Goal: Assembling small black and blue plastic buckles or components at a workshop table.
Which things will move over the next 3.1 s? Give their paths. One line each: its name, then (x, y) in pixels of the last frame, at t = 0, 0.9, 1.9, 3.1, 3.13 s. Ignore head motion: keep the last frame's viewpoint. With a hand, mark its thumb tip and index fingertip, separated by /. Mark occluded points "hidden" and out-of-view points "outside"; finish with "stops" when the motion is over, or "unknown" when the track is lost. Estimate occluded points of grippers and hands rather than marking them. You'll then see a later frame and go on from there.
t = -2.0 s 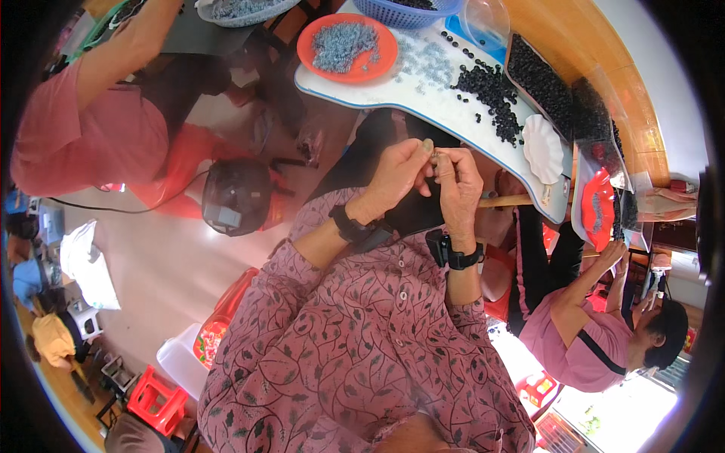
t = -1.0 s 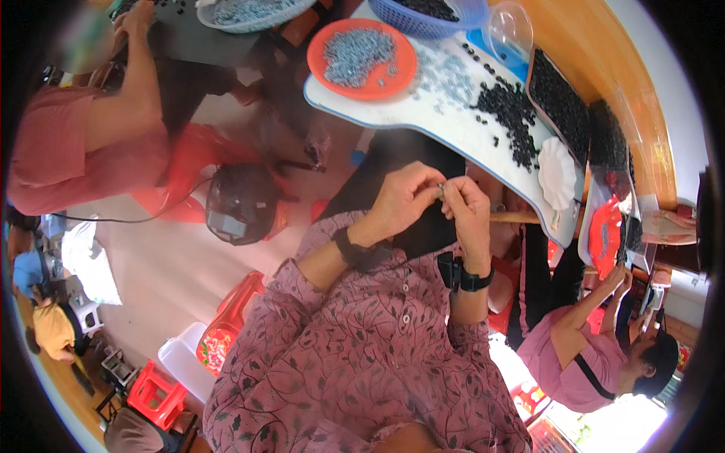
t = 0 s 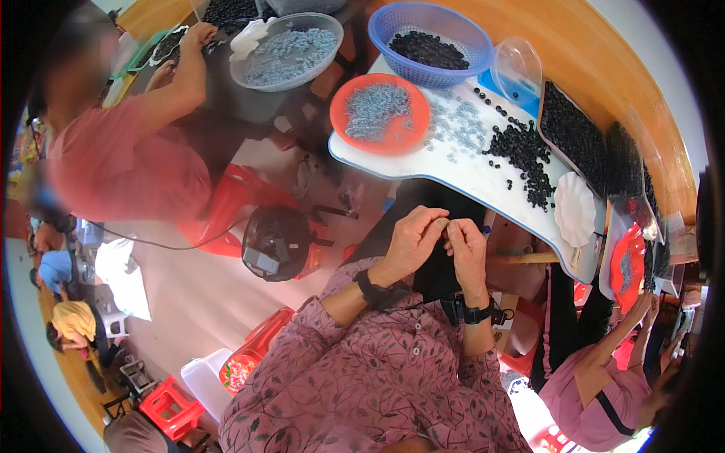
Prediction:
black plastic buckle shell: (460, 226) (482, 227) hidden (458, 192) (458, 191)
left hand: (441, 220)/(445, 214) (478, 223)/(483, 221) (456, 197)/(461, 196) (452, 189)/(450, 191) (451, 185)/(450, 188)
right hand: (452, 223)/(446, 229) (486, 226)/(479, 232) (459, 207)/(463, 206) (459, 200)/(464, 197) (462, 196)/(467, 193)

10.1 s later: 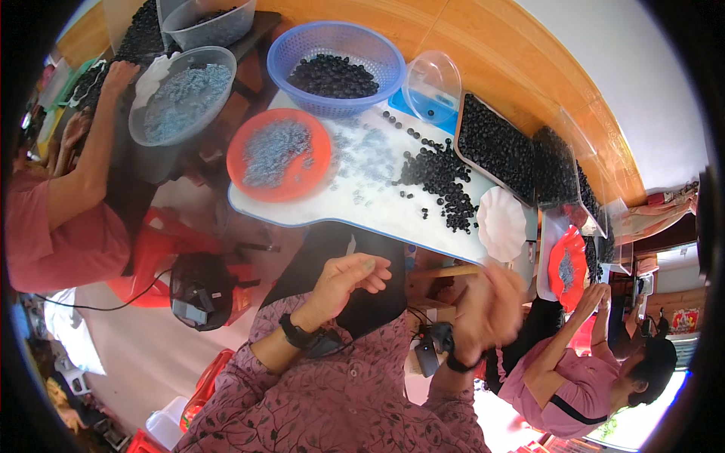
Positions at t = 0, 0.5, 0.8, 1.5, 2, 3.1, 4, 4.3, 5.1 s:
left hand: (368, 262)/(386, 263) (369, 254)/(380, 258) (374, 249)/(384, 251) (370, 232)/(380, 223) (363, 228)/(375, 216) (375, 240)/(386, 229) (371, 238)/(379, 228) (361, 232)/(370, 223) (359, 230)/(367, 221)
right hand: (481, 272)/(490, 263) (447, 207)/(450, 200) (439, 214)/(442, 208) (408, 216)/(405, 205) (405, 191)/(404, 183) (402, 245)/(403, 236) (395, 229)/(394, 221) (384, 208)/(380, 197) (379, 233)/(375, 225)

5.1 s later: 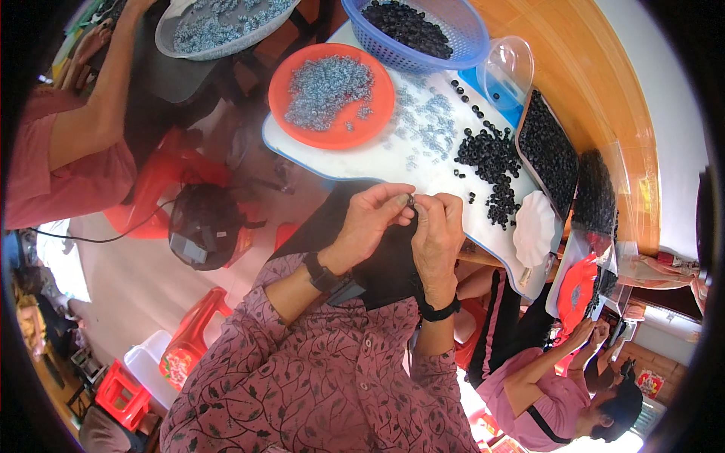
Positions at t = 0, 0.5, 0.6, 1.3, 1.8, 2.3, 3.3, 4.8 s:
black plastic buckle shell: (411, 202) (418, 207) (417, 209) (424, 218) (427, 221) (429, 222) (433, 225) (433, 228)
small black plastic insert: hidden hidden (430, 211) (433, 221) (433, 223) (434, 223) stops
left hand: (403, 198)/(412, 190) (409, 207)/(420, 197) (406, 206)/(421, 196) (413, 214)/(426, 205) (414, 216)/(426, 208) (417, 218)/(426, 211) (419, 220)/(432, 215) (421, 225)/(432, 218)
right hand: (423, 207)/(422, 198) (426, 214)/(433, 202) (429, 216)/(440, 202) (434, 226)/(444, 214) (438, 225)/(451, 211) (434, 224)/(452, 208) (436, 230)/(439, 224) (434, 233)/(440, 228)

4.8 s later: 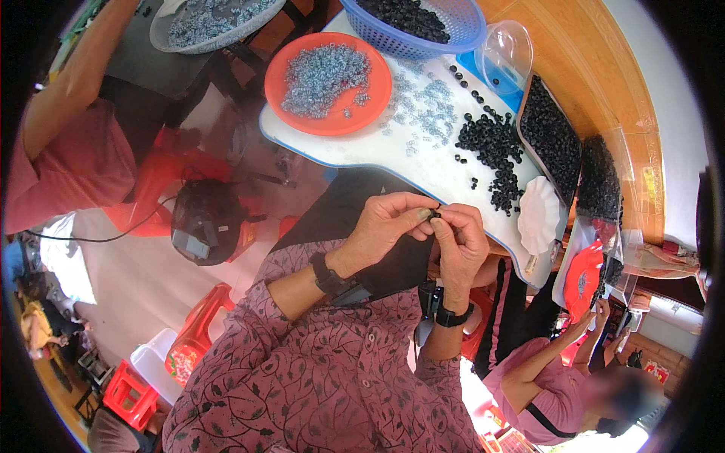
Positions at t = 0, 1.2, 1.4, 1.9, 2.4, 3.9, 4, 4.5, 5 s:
left hand: (423, 211)/(434, 204) (423, 210)/(434, 206) (424, 211)/(434, 206) (423, 211)/(434, 204) (422, 212)/(431, 203) (439, 38)/(440, 52) (447, 116)/(440, 116) (440, 154)/(432, 150) (455, 202)/(450, 208)
right hand: (436, 219)/(442, 214) (438, 222)/(441, 210) (438, 221)/(442, 210) (438, 220)/(441, 211) (431, 220)/(431, 209) (445, 213)/(446, 206) (444, 213)/(445, 206) (446, 211)/(448, 203) (456, 210)/(458, 200)

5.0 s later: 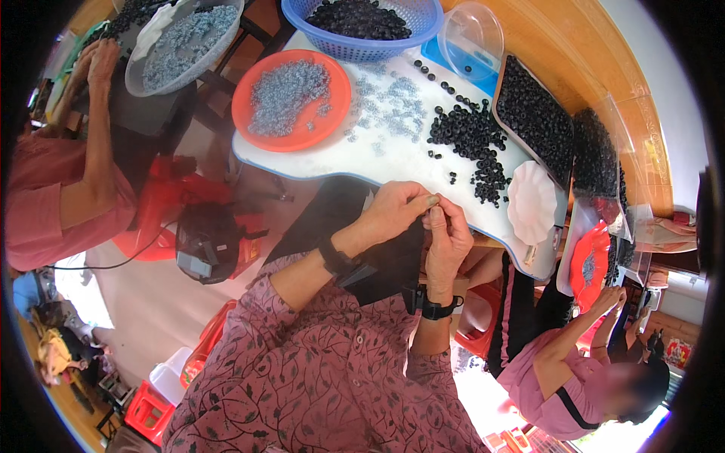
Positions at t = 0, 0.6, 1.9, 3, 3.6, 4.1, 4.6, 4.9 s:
black plastic buckle shell: hidden (439, 111) (426, 195) (397, 185) (403, 198) (403, 202) (402, 204) (405, 208)
left hand: (433, 200)/(430, 207) (446, 134)/(446, 128) (418, 192)/(426, 186) (388, 183)/(399, 174) (394, 194)/(405, 188) (395, 197)/(406, 192) (395, 198)/(405, 194) (396, 201)/(407, 199)
right hand: (436, 208)/(437, 197) (440, 203)/(444, 196) (438, 201)/(440, 192) (429, 189)/(431, 183) (411, 204)/(414, 193) (410, 207)/(412, 197) stops

